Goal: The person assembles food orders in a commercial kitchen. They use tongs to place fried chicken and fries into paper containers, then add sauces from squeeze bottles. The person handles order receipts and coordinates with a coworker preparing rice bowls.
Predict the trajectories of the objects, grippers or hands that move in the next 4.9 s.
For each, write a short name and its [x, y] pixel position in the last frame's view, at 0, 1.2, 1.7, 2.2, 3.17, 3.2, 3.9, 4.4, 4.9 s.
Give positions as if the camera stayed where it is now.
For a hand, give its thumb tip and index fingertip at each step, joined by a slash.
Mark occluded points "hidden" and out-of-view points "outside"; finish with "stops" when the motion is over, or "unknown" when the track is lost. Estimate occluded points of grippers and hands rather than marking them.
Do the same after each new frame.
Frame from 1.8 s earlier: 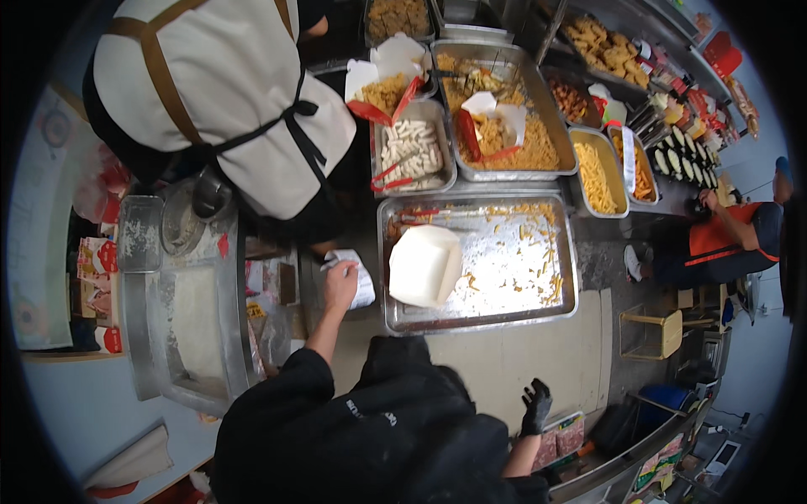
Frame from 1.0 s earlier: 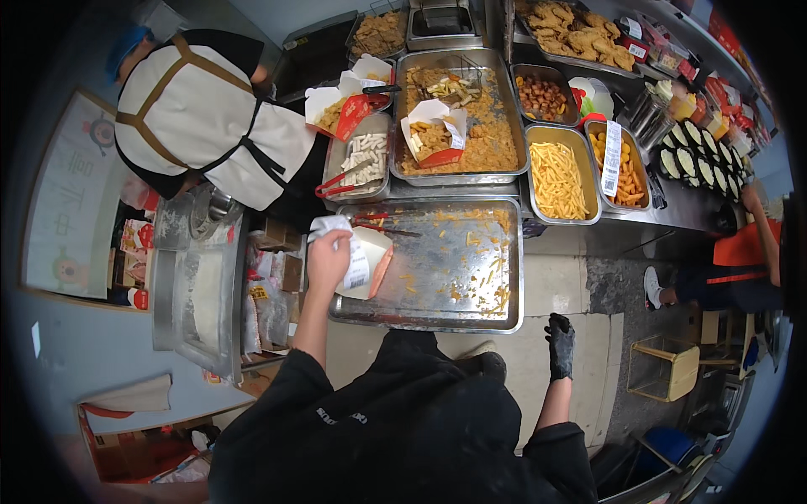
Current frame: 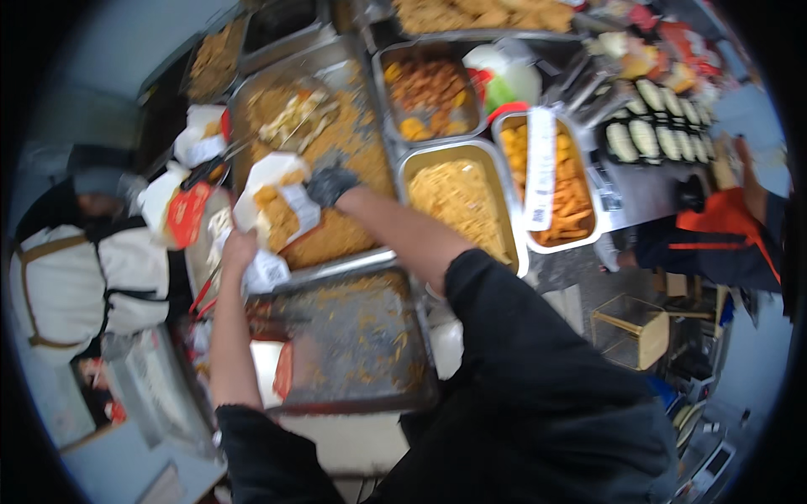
takeout box of fried chicken: [277, 202] [647, 272] [642, 201] [643, 190] stops
curled order receipt: [265, 271] [592, 315] [616, 192] [537, 211] [338, 216] [337, 214] [335, 222] stops
crumpled white paper scrap: hidden hidden hidden hidden hidden hidden hidden [650, 217] [655, 236]
left hand: [256, 226]/[248, 235] [620, 260]/[603, 266] [634, 194]/[624, 199] [539, 223]/[516, 187] [343, 214]/[331, 204] [340, 212]/[326, 205] [382, 232]/[383, 225] [657, 218]/[654, 195] [612, 246]/[607, 238]
right hand: [300, 185]/[313, 186] [670, 266]/[665, 276] [638, 228]/[638, 218] [641, 222]/[627, 238] [649, 276]/[641, 288] [650, 278]/[642, 290] [656, 278]/[649, 285] [654, 229]/[645, 210] [658, 236]/[653, 235]

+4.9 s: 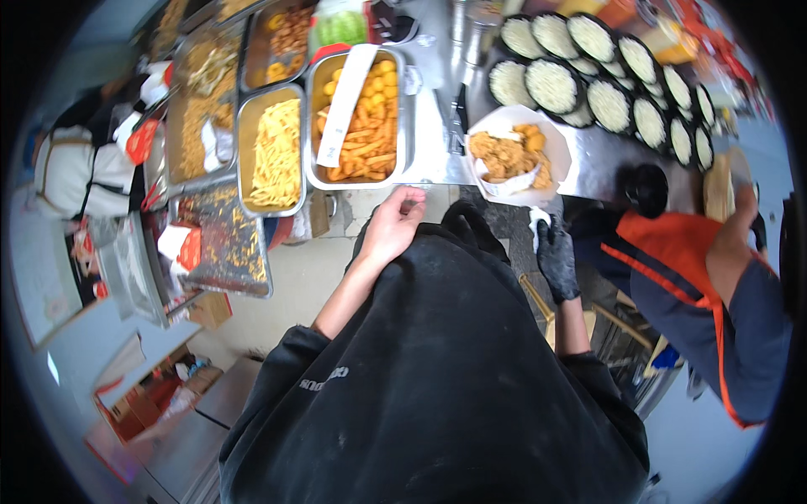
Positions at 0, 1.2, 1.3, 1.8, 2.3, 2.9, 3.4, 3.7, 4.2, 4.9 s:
long order receipt: [509, 184] [501, 140] [457, 156] [398, 216] [394, 248] [396, 177] [382, 177] [354, 187] [312, 170] [273, 148]
crumpled white paper scrap: [538, 223] [556, 238] [552, 230] [545, 241] [480, 194] [480, 183] [461, 188] [459, 188] [507, 215] [454, 216]
left hand: [422, 207]/[423, 196] [486, 165]/[487, 153] [462, 150]/[473, 133] [403, 205]/[413, 195] [389, 245]/[386, 236] [345, 132]/[362, 113] [345, 136]/[365, 109] [380, 181]/[378, 132] [341, 178]/[350, 118] [293, 160]/[313, 107]
right hand: [540, 225]/[539, 221] [554, 233]/[547, 239] [550, 224]/[542, 229] [545, 246]/[551, 233] [476, 198]/[468, 183] [464, 192]/[472, 170] [448, 196]/[451, 177] [446, 197]/[452, 175] [500, 220]/[503, 204] [452, 220]/[464, 202]

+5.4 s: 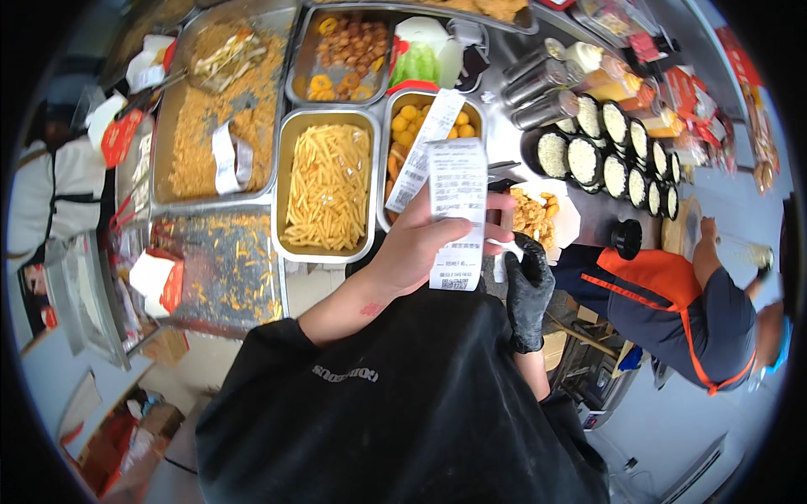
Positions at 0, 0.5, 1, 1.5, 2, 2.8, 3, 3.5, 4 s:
long order receipt: [456, 212] [475, 223] [469, 178] [513, 215] [506, 231] [473, 232] [472, 229] [466, 228] [467, 224]
crumpled white paper scrap: [508, 249] [491, 245] [493, 201] [532, 228] [527, 242] [492, 257] [491, 255] [487, 251] [486, 249]
steel shaker of orange-red seasoning: [545, 108] [545, 108] [545, 108] [545, 108] [560, 119] [610, 216] [611, 210] [611, 219] [598, 226]
left hand: [468, 225]/[483, 173] [474, 232]/[492, 212] [481, 178]/[487, 172] [517, 212]/[518, 204] [512, 228]/[510, 213] [483, 240]/[487, 227] [483, 236]/[487, 223] stops
right hand: [506, 257]/[511, 240] [487, 243]/[498, 230] [542, 195]/[529, 185] [540, 125]/[522, 121] [578, 114]/[558, 100] [584, 207]/[608, 199] [589, 200]/[607, 192] [590, 213]/[609, 203] [579, 229]/[605, 224]

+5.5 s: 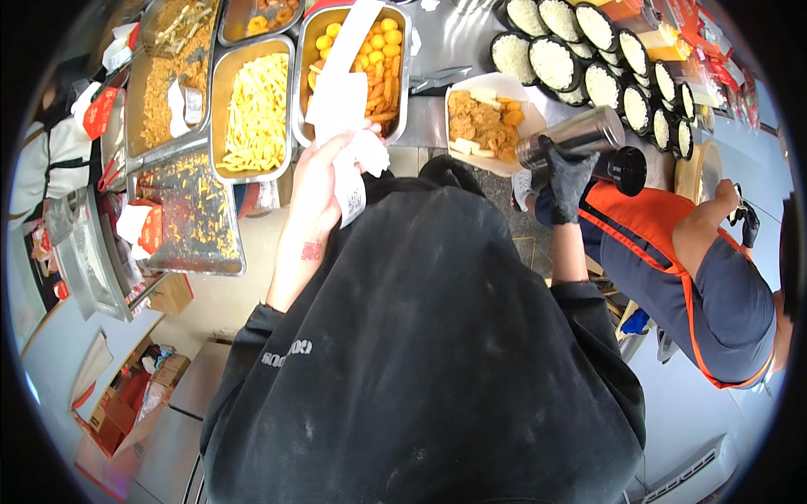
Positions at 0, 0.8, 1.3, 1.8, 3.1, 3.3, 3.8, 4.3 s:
long order receipt: [340, 130] [356, 125] [357, 132] [346, 131] [333, 134] [336, 135] [327, 149] [313, 168]
crumpled white paper scrap: [371, 152] [383, 149] [381, 154] [371, 153] [358, 150] [362, 151] [352, 162] [341, 174]
steel shaker of orange-red seasoning: [571, 137] [581, 83] [583, 102] [571, 133] [576, 113] [571, 139] [521, 65] outside
left hand: [350, 134]/[368, 125] [363, 130]/[383, 121] [363, 133]/[381, 125] [354, 128]/[368, 121] [342, 137]/[354, 128] [343, 132]/[357, 125] [334, 145]/[345, 135] [320, 161]/[331, 150]
right hand: [542, 142]/[586, 134] [550, 87]/[596, 86] [547, 106]/[583, 102] [539, 134]/[571, 128] [543, 118]/[575, 111] [537, 148]/[571, 137] [543, 56]/[527, 48] outside

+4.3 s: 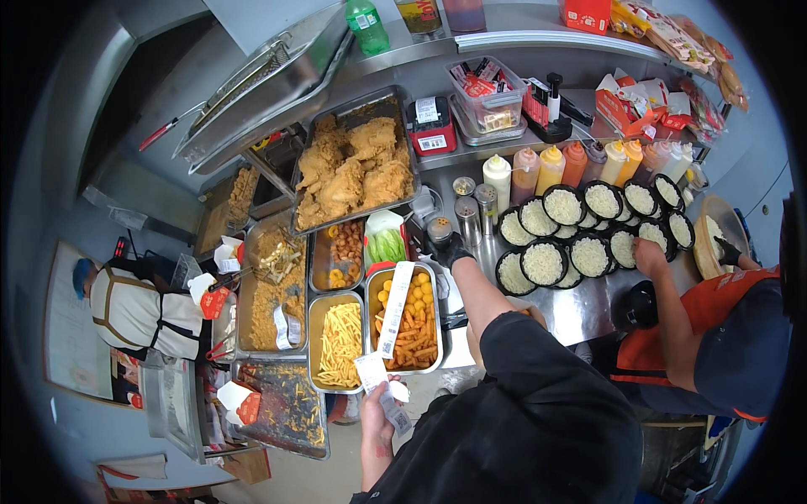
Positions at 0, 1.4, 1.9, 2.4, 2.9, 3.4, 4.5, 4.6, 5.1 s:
long order receipt: [380, 387] [384, 379] [373, 394] [375, 388] [381, 376] [384, 371] [392, 372] stops
crumpled white paper scrap: [398, 391] [404, 386] [392, 396] [395, 391] [401, 382] [406, 379] stops
steel shaker of yellow seasoning: [464, 189] [463, 259] [463, 267] [509, 259] [550, 290] [534, 275] [549, 317] [546, 312] [548, 285]
left hand: [383, 382]/[391, 375] [387, 378]/[397, 370] [376, 389]/[383, 381] [377, 384]/[386, 377] [386, 372]/[396, 364] [390, 372]/[399, 363] [395, 372]/[407, 364] stops
right hand: [443, 226]/[430, 227] [464, 261]/[471, 226] [494, 239]/[482, 258] [522, 247]/[507, 240] [540, 294]/[548, 280] [524, 283]/[537, 264] [532, 320]/[544, 304] [531, 319]/[544, 302] [533, 293]/[543, 276]

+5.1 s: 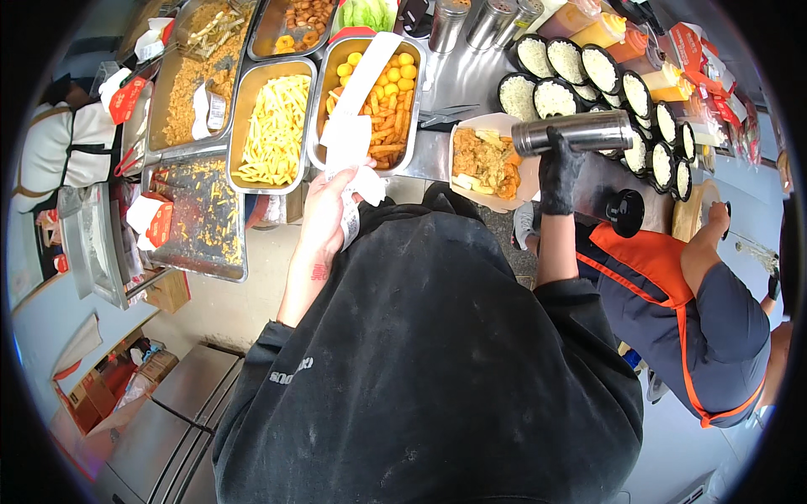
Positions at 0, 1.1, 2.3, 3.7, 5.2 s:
long order receipt: [347, 164] [344, 165] [338, 156] [406, 130] [344, 164]
crumpled white paper scrap: [369, 185] [366, 187] [360, 183] [429, 164] [366, 185]
steel shaker of yellow seasoning: [571, 134] [547, 125] [479, 44] [487, 43] [487, 43]
dark sauce squeeze bottle: [647, 58] [647, 58] [647, 58] [642, 58] [547, 149]
left hand: [350, 168]/[365, 159] [348, 171]/[364, 161] [355, 163]/[364, 156] [417, 143]/[424, 141] [349, 169]/[363, 160]
right hand: [543, 131]/[557, 120] [524, 129]/[543, 116] [496, 33]/[481, 27] [654, 32]/[654, 38] [528, 160]/[565, 143]

